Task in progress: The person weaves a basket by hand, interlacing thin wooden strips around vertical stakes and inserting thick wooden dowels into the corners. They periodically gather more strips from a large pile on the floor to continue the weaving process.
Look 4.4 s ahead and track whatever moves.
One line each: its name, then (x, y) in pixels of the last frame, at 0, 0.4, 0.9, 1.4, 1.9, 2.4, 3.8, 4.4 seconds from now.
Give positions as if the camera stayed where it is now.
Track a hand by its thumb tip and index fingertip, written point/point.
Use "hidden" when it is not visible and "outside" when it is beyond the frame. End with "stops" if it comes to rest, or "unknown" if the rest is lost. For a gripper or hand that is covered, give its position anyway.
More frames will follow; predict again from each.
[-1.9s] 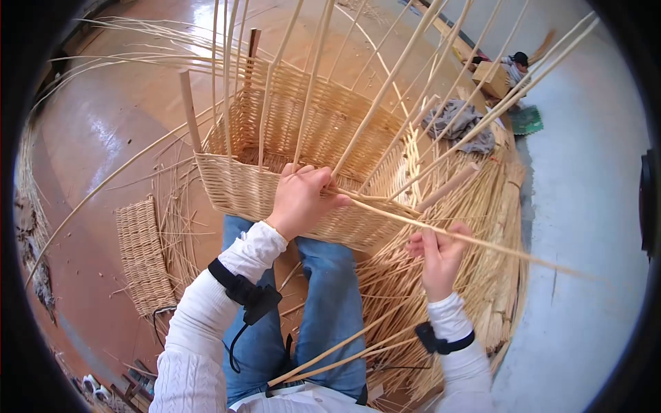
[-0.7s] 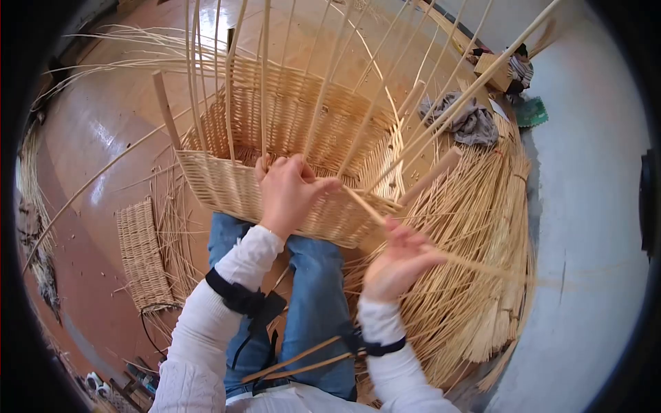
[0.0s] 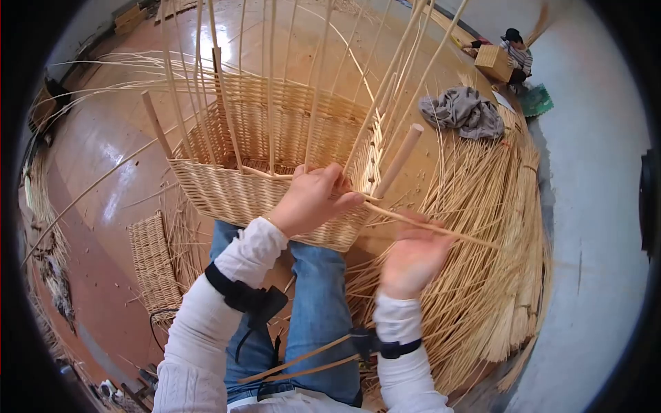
wicker basket with upright stakes: (277, 163) (271, 156) (269, 152) (302, 158) (320, 156) (317, 164) (245, 173) (262, 192)
long thin weaving strip: (449, 233) (487, 164) (449, 78) (455, 188) (457, 191) (353, 224) (87, 102) (159, 2)
left hand: (357, 198)/(337, 189) (360, 197)/(339, 186) (356, 178)/(334, 188) (348, 193)/(340, 190) (380, 208)/(378, 188) (375, 211)/(382, 195) (193, 191)/(190, 177) (219, 208)/(213, 182)
right hand: (466, 240)/(438, 229) (513, 151)/(481, 177) (494, 20)/(465, 58) (456, 186)/(433, 193) (463, 196)/(446, 193) (373, 234)/(377, 240) (228, 224)/(239, 217) (222, 245)/(231, 227)

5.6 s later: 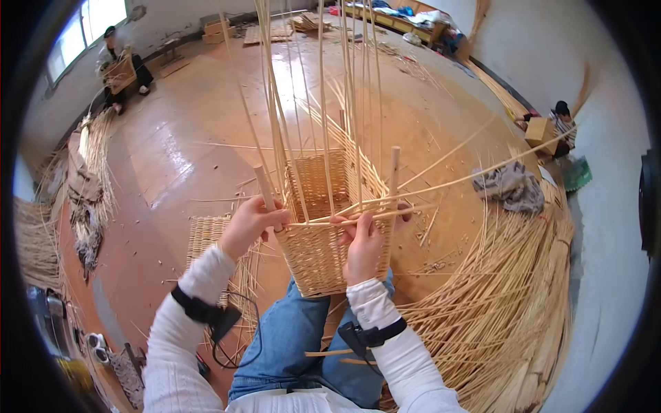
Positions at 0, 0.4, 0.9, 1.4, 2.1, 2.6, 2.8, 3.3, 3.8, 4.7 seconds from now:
wicker basket with upright stakes: (330, 222) (319, 222) (335, 235) (326, 219) (320, 219) (327, 222) (327, 222) (328, 222) (323, 226) (362, 195)
long thin weaving strip: (367, 217) (435, 238) (178, 139) (346, 177) (476, 311) (465, 230) (465, 208) (350, 81) (477, 204) hidden
small bunch of thin strips: (346, 355) (346, 355) (346, 355) (346, 355) (346, 355) (346, 355) (346, 355) (346, 355) (346, 355) (440, 327)
left hand: (285, 213)/(285, 213) (296, 233)/(296, 232) (301, 228)/(303, 239) (299, 220)/(300, 232) (317, 211)/(298, 222) (359, 210)/(348, 214) (367, 217)/(352, 218) (365, 214)/(352, 223) (297, 246)/(299, 225) (459, 237)/(452, 233)
right hand: (370, 212)/(350, 218) (362, 238)/(371, 230) (268, 185)/(260, 162) (366, 157)/(372, 142) (393, 290)/(373, 281) (440, 223)/(441, 221) (443, 199)/(454, 201) (368, 134)/(376, 111) (429, 206)/(436, 199) (419, 327)/(420, 324)

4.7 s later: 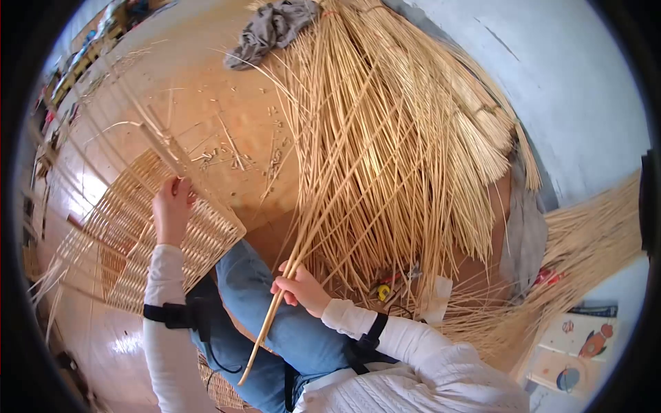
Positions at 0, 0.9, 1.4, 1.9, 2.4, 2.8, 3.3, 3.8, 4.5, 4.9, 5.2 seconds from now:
small bunch of thin strips: (310, 235) (342, 210) (289, 219) (295, 226) (228, 189) (209, 193) (222, 180) (240, 188) (269, 173) (270, 237) (278, 254)
few thin wooden strips: hidden hidden hidden hidden hidden (324, 181) (314, 165) (296, 156) (415, 136) (373, 181) (370, 195)
left hand: (187, 180)/(185, 182) (204, 214)/(196, 203) (265, 287)/(273, 282) (289, 287)/(288, 280) (229, 294)/(227, 286) (214, 292)/(214, 288) (214, 297)/(215, 298) (223, 286)/(225, 287) (263, 309)/(264, 306) (275, 320)/(278, 317) (280, 343)/(281, 345)
right hand: (279, 280)/(281, 270) (327, 230)/(325, 224) (355, 243)/(365, 244) (306, 254)/(309, 252) (295, 232)/(312, 234) (308, 210)/(312, 214) (289, 199)/(290, 201) (273, 182)/(274, 183) (401, 193)/(399, 192) (367, 212)/(359, 214) (370, 217)/(361, 210)

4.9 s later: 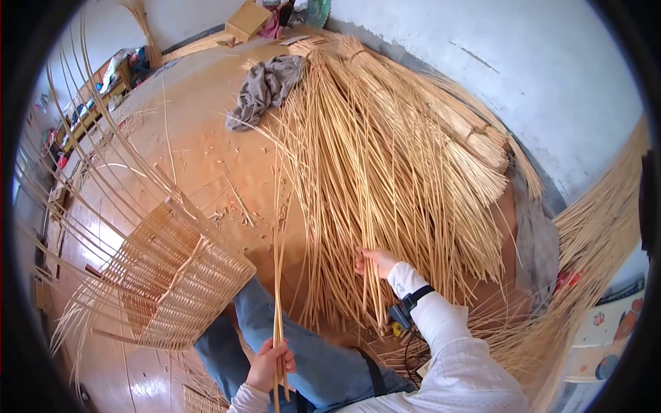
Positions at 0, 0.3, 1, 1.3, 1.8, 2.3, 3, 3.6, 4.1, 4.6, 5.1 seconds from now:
small bunch of thin strips: (279, 279) (288, 293) (291, 302) (291, 302) (291, 302) (291, 302) (291, 302) (302, 299) (256, 255) (251, 249) (254, 259)
few thin wooden strips: (368, 222) (364, 234) (383, 229) (357, 250) (326, 283) (312, 309) (299, 289) (313, 290) hidden hidden hidden
left hand: (283, 344)/(286, 343) (289, 367)/(291, 369) (334, 343)/(331, 344) (356, 332)/(356, 321) (292, 362)/(299, 352) (248, 366)/(255, 369) (242, 365)/(240, 364) (283, 356)/(296, 366) (252, 333)/(250, 327) (250, 325)/(243, 319) (252, 328)/(248, 325)
right hand: (363, 249)/(357, 252) (363, 253)/(354, 247) (379, 255)/(378, 247) (349, 263)/(349, 261) (316, 306)/(318, 313) (291, 332)/(294, 346) (273, 297)/(274, 316) (298, 308)/(300, 316) (310, 288)/(308, 294) (310, 267)/(317, 266) (312, 242)/(311, 246)

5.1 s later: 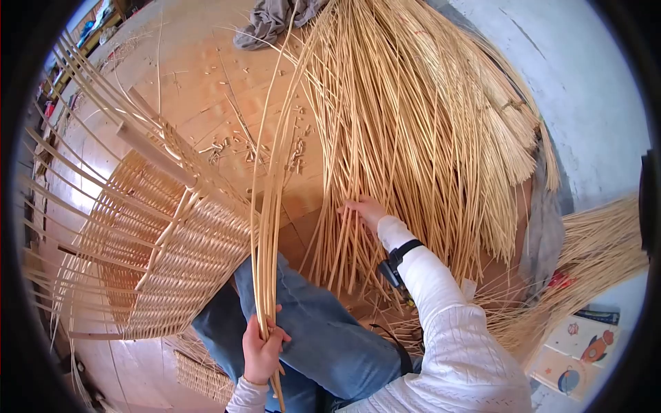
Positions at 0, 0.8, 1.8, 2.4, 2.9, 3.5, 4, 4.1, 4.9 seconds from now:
small bunch of thin strips: (268, 217) (267, 218) (269, 215) (270, 214) (271, 206) (270, 209) (271, 233) (271, 247) (270, 271)
thick bundle of thin strips: hidden hidden hidden (387, 164) (385, 158) (387, 150) (434, 153) (441, 155) (535, 199)
left hand: (277, 331)/(271, 327) (278, 331)/(271, 326) (277, 331)/(270, 326) (279, 326)/(273, 321) (281, 314)/(278, 305) (280, 328)/(275, 325) (290, 366)/(282, 361) (290, 372)/(282, 366) (300, 388)/(291, 383)
right hand: (347, 199)/(344, 202) (368, 210)/(371, 207) (402, 215)/(408, 218) (383, 217)/(399, 201) (382, 209)/(394, 202) (383, 196)/(391, 199) (438, 186)/(435, 190) (448, 189)/(447, 193) (526, 251)/(523, 256)

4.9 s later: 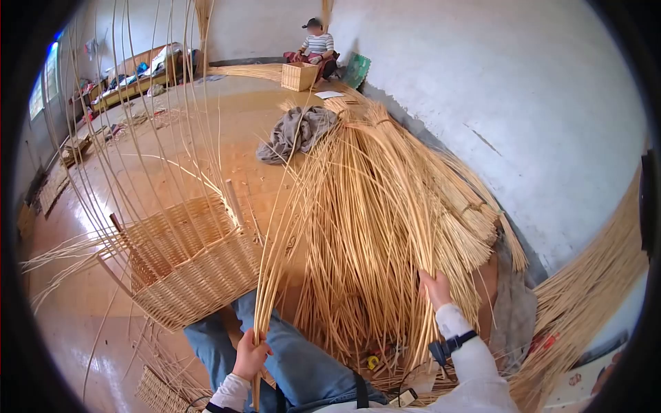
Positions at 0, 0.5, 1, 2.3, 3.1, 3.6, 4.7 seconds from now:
small bunch of thin strips: (271, 268) (291, 268) (307, 360) (292, 382) stops
thick bundle of thin strips: (423, 243) (507, 241) (353, 234) (281, 320) (282, 322) (276, 327) (250, 342)
single thin wooden strip: hidden hidden hidden hidden (248, 283) (223, 302) (222, 316)
single thin wooden strip: hidden hidden hidden hidden hidden (280, 312) (238, 249)
left hand: (268, 347)/(264, 340) (273, 356)/(269, 348) (291, 400)/(288, 397) (221, 385)/(222, 364) (221, 326)/(224, 327) (229, 345)/(226, 340) (190, 339)/(187, 346)
right hand: (423, 273)/(424, 278) (494, 249)/(484, 255) (349, 227)/(336, 235) (285, 344)/(280, 357) (265, 339)/(263, 331) (264, 340)/(266, 340) (215, 252)/(210, 256)

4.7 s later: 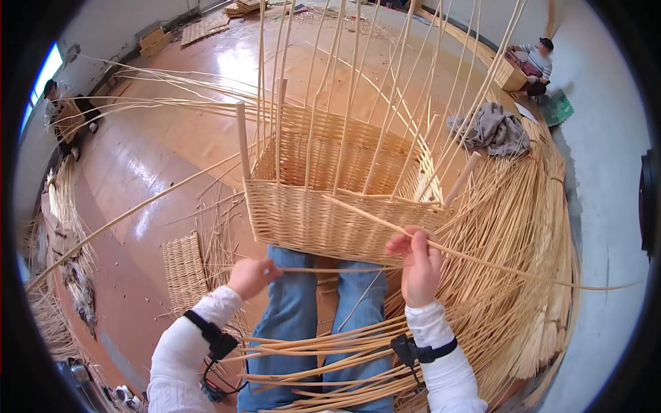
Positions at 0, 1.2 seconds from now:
single thin wooden strip: (454, 254) (435, 270)
left hand: (282, 274)/(270, 275) (335, 208)/(333, 210)
right hand: (422, 233)/(407, 229) (391, 258)/(378, 259)

